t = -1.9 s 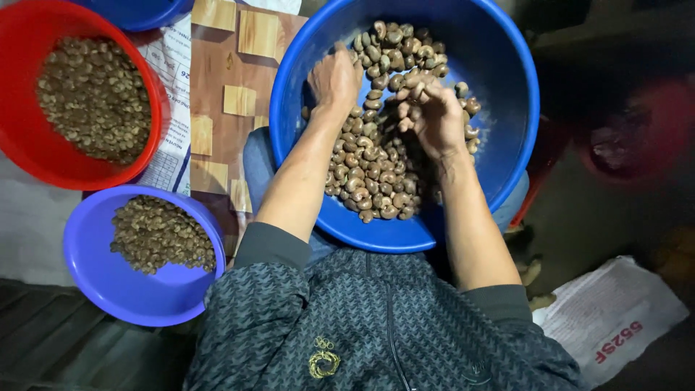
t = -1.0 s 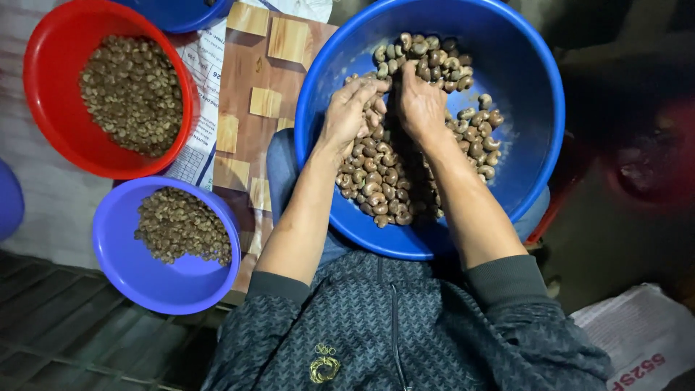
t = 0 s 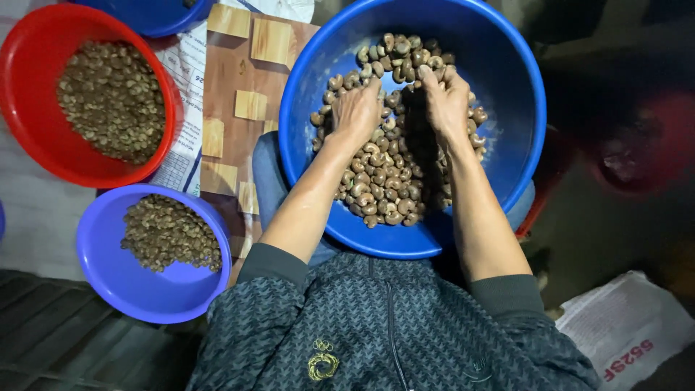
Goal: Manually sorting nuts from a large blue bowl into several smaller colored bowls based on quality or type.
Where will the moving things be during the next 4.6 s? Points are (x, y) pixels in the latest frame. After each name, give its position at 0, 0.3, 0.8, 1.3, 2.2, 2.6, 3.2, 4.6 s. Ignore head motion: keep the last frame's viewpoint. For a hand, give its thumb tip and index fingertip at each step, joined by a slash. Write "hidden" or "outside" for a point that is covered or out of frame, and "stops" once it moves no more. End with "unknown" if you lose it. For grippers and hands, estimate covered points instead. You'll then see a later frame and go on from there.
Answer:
handful of raw cashew nuts: (440, 93) (452, 97) (449, 95) (457, 93) (455, 93) (455, 95) (404, 89) (451, 93)
small handful of raw cashew nuts: (361, 106) (361, 106) (351, 101) (369, 102) (346, 82) (352, 88) (347, 112) (351, 92)
left hand: (372, 101)/(377, 94) (378, 92)/(380, 104) (375, 94)/(375, 92) (385, 83)/(388, 102) (368, 63)/(355, 80) (375, 75)/(372, 75) (353, 91)/(364, 88) (360, 79)/(367, 65)
right hand: (428, 68)/(433, 89) (452, 80)/(447, 80) (437, 77)/(453, 78) (473, 60)/(457, 81) (474, 78)/(457, 77) (453, 70)/(448, 83) (394, 85)/(388, 66) (433, 81)/(441, 70)

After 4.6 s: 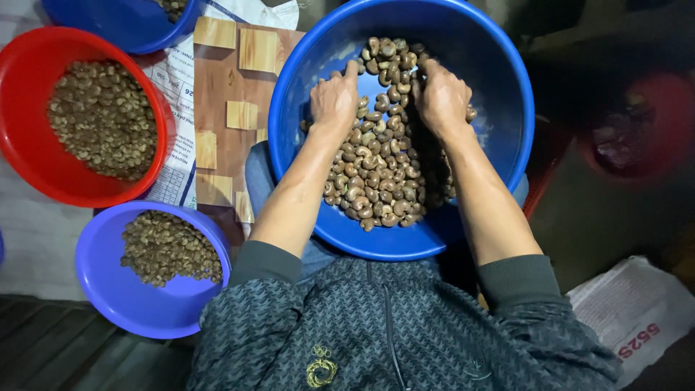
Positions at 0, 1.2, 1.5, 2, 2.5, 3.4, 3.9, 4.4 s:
handful of raw cashew nuts: (437, 93) (401, 187) (416, 192) (567, 202) hidden hidden hidden hidden
small handful of raw cashew nuts: (338, 99) (398, 197) (401, 194) hidden hidden hidden hidden hidden
left hand: (346, 85)/(351, 71) (416, 197)/(420, 184) (417, 203)/(419, 189) (371, 193)/(373, 186) (362, 189)/(360, 176) (339, 102)/(345, 89) (342, 83)/(344, 78) (331, 80)/(346, 79)
right hand: (417, 83)/(425, 72) (401, 142)/(384, 155) (422, 147)/(401, 160) (596, 190)/(575, 181) (592, 174)/(597, 167) (361, 143)/(371, 107) (388, 97)/(387, 84) (365, 81)/(372, 76)

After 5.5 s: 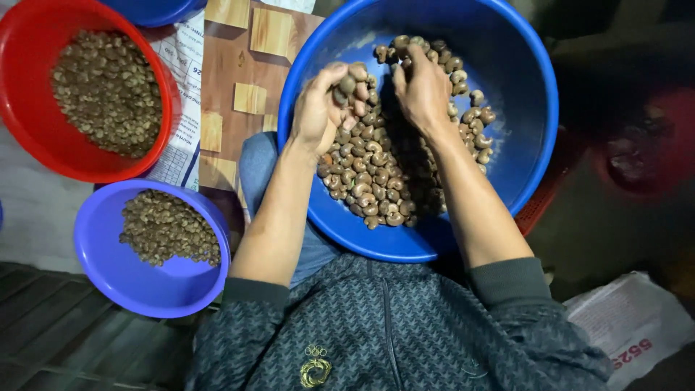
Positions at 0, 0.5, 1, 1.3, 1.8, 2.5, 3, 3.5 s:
handful of greyish cashew nuts: (347, 88) (347, 92) (349, 89) (358, 114) (350, 126) (337, 132) stops
handful of brown cashew nuts: (418, 83) (427, 85) (445, 78) (433, 75) (446, 94) (416, 79) (471, 103) (458, 93)
left hand: (347, 66)/(365, 76) (371, 80)/(372, 69) (371, 85)/(366, 71) (381, 95)/(375, 99) (359, 102)/(369, 110) (348, 107)/(358, 110) (353, 102)/(363, 103) (353, 107)/(362, 109)
right hand: (402, 68)/(406, 51) (414, 67)/(416, 66) (431, 53)/(436, 55) (410, 54)/(426, 42) (438, 59)/(439, 67) (394, 63)/(407, 53) (496, 62)/(474, 80) (441, 75)/(446, 62)

